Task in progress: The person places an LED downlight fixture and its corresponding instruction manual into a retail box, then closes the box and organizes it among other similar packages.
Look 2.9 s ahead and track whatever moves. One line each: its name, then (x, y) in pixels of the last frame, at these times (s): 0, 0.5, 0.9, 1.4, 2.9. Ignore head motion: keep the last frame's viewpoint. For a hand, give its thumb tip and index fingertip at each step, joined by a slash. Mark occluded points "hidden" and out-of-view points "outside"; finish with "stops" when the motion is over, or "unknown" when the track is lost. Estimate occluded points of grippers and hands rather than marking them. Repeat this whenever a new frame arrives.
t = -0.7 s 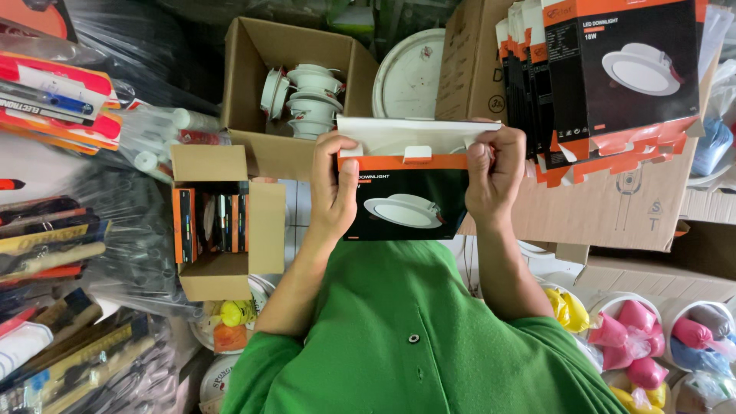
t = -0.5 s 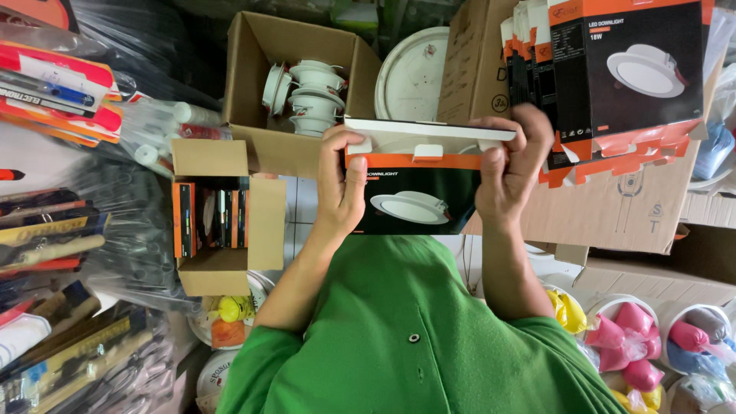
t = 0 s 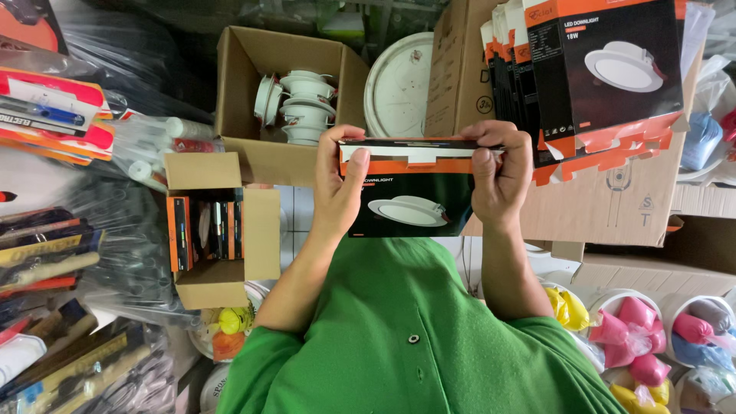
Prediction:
black and orange LED downlight box: (416, 186) (474, 175) (485, 158) stops
left hand: (363, 152)/(360, 132) (426, 156)/(425, 131) (429, 150)/(425, 128) (436, 150)/(432, 127) (436, 155)/(442, 152)
right hand: (481, 149)/(486, 140) (550, 167)/(560, 161) (491, 172)/(513, 161) (486, 164)/(513, 155) (484, 166)/(500, 162)

